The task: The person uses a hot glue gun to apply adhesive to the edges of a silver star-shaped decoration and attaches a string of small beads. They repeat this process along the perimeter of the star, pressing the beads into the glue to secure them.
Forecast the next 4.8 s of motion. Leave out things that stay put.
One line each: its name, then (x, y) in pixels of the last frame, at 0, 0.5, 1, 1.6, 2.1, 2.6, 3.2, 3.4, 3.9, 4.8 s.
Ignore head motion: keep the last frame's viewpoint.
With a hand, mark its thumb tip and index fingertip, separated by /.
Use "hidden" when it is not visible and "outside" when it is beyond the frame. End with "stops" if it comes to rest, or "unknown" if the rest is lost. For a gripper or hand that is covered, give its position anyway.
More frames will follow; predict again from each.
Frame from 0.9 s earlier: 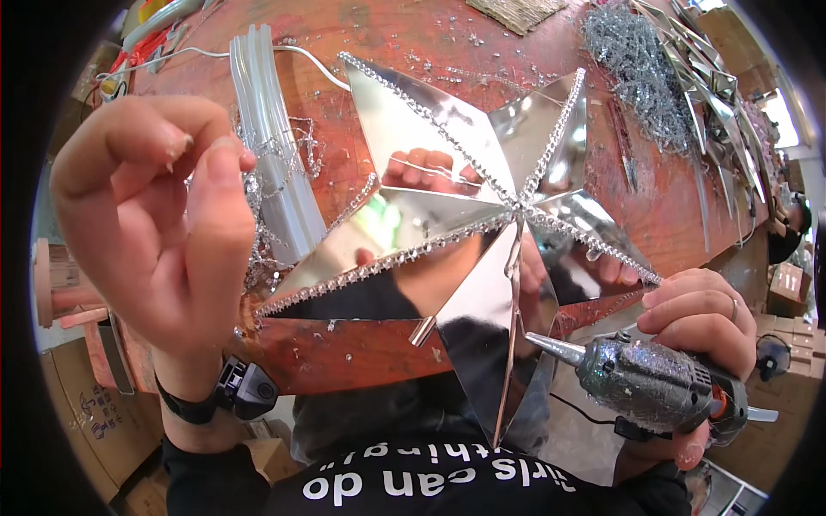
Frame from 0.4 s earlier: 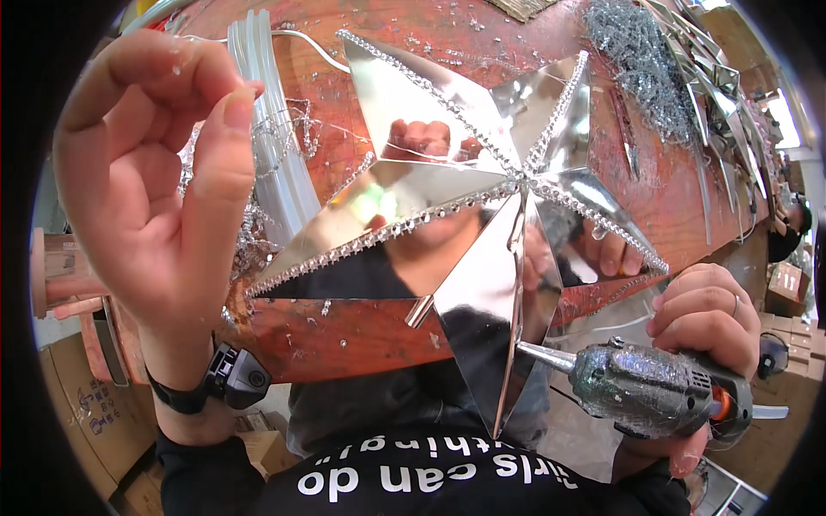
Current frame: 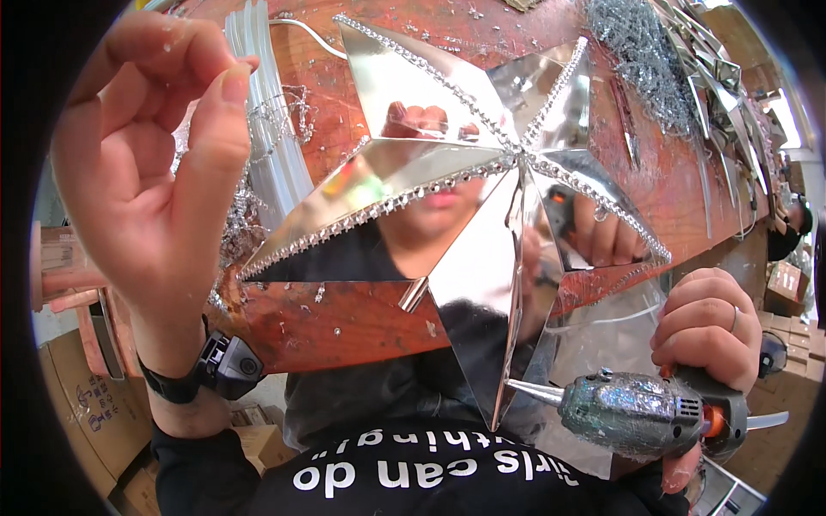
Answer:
dark green hot glue gun: (641, 414) (629, 435) (611, 459) (701, 188) (677, 186) stops
silver mirrored star decoration: (519, 157) (519, 157) (519, 157) (519, 157) (519, 157) (519, 157) (519, 157) (519, 157) (516, 162) (573, 229)
string of silver beads: hidden hidden hidden hidden hidden hidden (324, 332) (331, 344) (490, 335) (591, 411)
left hand: (208, 90)/(179, 32) (214, 94)/(191, 32) (187, 89)/(194, 41) (261, 104)/(243, 33) (172, 280)/(159, 245) (187, 301)/(143, 281) (174, 233)/(166, 210) (182, 239)/(155, 182) (327, 300)/(289, 265) (422, 333)/(391, 256)
right hand: (649, 375)/(667, 355) (640, 399)/(657, 375) (637, 416)/(645, 399) (693, 216)/(698, 205) (452, 465)/(431, 460) (352, 289)/(341, 266) (409, 399)/(397, 401) (442, 432)/(440, 430) (680, 405)/(661, 399) (606, 431)/(655, 348)

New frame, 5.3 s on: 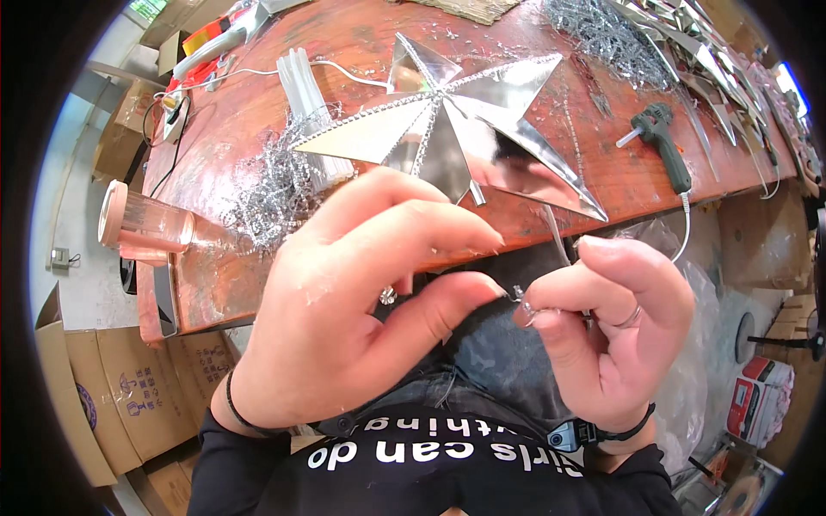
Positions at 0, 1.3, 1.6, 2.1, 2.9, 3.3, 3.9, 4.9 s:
string of silver beads: (520, 301) (524, 160) stops
left hand: (475, 284)/(471, 247) (419, 106)/(406, 106) (416, 107)/(410, 77) (433, 100)/(430, 61) (414, 100)/(425, 72) (413, 99)/(422, 73) (420, 98)/(422, 72) (421, 93)/(428, 74)
right hand: (522, 331)/(582, 233) (575, 269)/(607, 203) (585, 282)/(617, 193) (603, 247)/(629, 177) (613, 238)/(631, 194) (607, 242)/(633, 200) (619, 239)/(622, 217) (705, 216)/(709, 155)

